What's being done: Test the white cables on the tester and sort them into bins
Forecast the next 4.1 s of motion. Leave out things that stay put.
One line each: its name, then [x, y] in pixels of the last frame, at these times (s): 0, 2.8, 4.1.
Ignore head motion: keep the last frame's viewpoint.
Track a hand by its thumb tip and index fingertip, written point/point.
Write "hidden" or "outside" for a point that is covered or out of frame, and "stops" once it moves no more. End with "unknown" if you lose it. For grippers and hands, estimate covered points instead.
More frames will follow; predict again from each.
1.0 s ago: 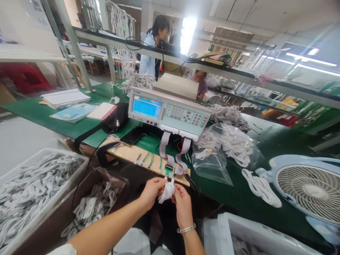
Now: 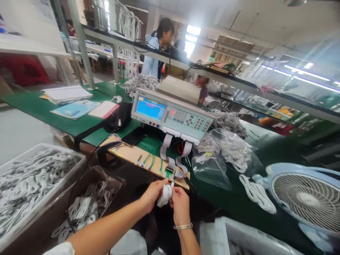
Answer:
right hand: [171, 187]/[171, 193] [222, 236]/[215, 231] outside

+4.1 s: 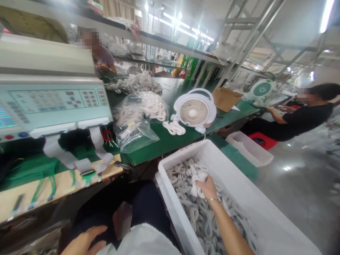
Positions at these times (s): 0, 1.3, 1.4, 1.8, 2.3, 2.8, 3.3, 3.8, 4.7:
coiled white cable: [201, 174] [89, 216] [90, 221] [95, 215] [102, 200] [101, 196] [99, 197] [94, 199] [74, 239]
coiled white cable: [196, 186] [128, 199] [131, 203] [131, 192] [115, 202] [116, 204] [116, 208] [110, 205] [103, 226]
left hand: [105, 238]/[110, 227] [91, 201]/[98, 195] [90, 198]/[100, 195] [93, 194]/[102, 194] [89, 188]/[91, 192] [87, 186]/[88, 191] [88, 184]/[88, 189] [80, 182]/[93, 183] [78, 210]/[89, 202]
right hand: [198, 180]/[201, 176] [100, 199]/[90, 189] [100, 201]/[90, 192] [103, 201]/[99, 202] [97, 182]/[100, 180] [100, 182]/[100, 181] [101, 185]/[101, 182] [100, 178]/[102, 176] [81, 209]/[86, 212]

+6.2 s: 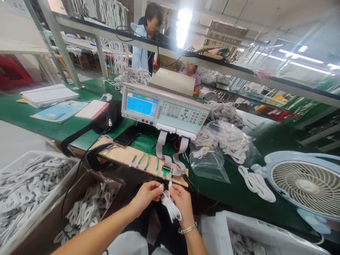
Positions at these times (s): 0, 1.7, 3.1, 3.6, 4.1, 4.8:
coiled white cable: [171, 208] [166, 192] hidden hidden hidden hidden
coiled white cable: hidden hidden hidden hidden [185, 225] [163, 205]
left hand: [164, 188]/[163, 190] [165, 173]/[169, 181] unknown
right hand: [170, 188]/[169, 187] [170, 180]/[168, 184] unknown

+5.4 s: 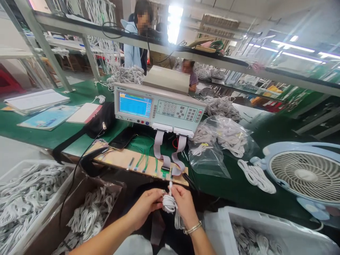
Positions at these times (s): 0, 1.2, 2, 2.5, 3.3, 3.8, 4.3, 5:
coiled white cable: [169, 203] [168, 200] [166, 195] [157, 202] hidden hidden hidden hidden
coiled white cable: [179, 220] [177, 225] hidden hidden [160, 207] [171, 208] [169, 202] [165, 200]
left hand: [163, 192]/[167, 195] [165, 185]/[163, 190] [164, 175]/[169, 181] [164, 210]/[163, 185] [166, 211]/[167, 200] [165, 197]/[168, 201] [164, 187]/[161, 191] [164, 183]/[163, 186]
right hand: [172, 187]/[169, 192] [172, 191]/[169, 190] [169, 183]/[165, 184] unknown

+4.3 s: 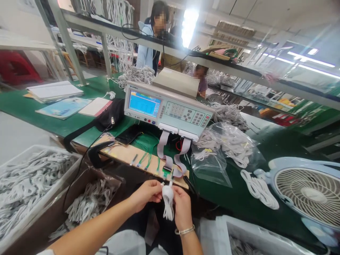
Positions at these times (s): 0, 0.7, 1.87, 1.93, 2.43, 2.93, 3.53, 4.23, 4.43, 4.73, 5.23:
coiled white cable: hidden hidden hidden hidden hidden outside [162, 217] [164, 217] [167, 204] [166, 200] [168, 200]
coiled white cable: hidden hidden hidden hidden hidden outside [182, 236] [176, 216] [179, 227] [179, 216] [177, 221]
right hand: [171, 187]/[168, 188] [170, 191]/[168, 188] [166, 218]/[163, 216] [191, 224]/[188, 218] outside outside [183, 207]/[179, 209] [170, 204]/[169, 195] [174, 193]/[170, 196] [171, 188]/[170, 194] [172, 191]/[170, 188]

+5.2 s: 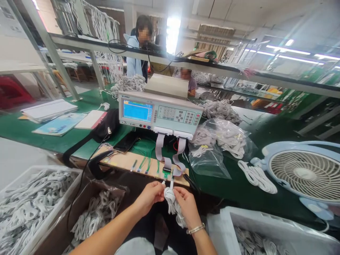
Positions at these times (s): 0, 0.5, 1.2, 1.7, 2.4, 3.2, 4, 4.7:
coiled white cable: [170, 199] [171, 199] [170, 200] [170, 201] [169, 202] [169, 199] [159, 206] hidden
coiled white cable: [181, 218] [181, 219] [180, 220] [180, 220] [180, 219] [179, 213] [168, 208] [160, 205]
left hand: [165, 185]/[163, 190] [167, 185]/[164, 190] [167, 184]/[165, 191] [166, 185]/[165, 191] [166, 183]/[163, 190] [164, 179]/[170, 184] [163, 218]/[164, 195] [165, 202]/[162, 195]
right hand: [173, 190]/[171, 188] [174, 191]/[172, 190] [174, 193]/[171, 191] [174, 193]/[171, 192] [173, 194]/[170, 192] [173, 186]/[168, 188] [161, 202]/[160, 209] [166, 197]/[166, 194]

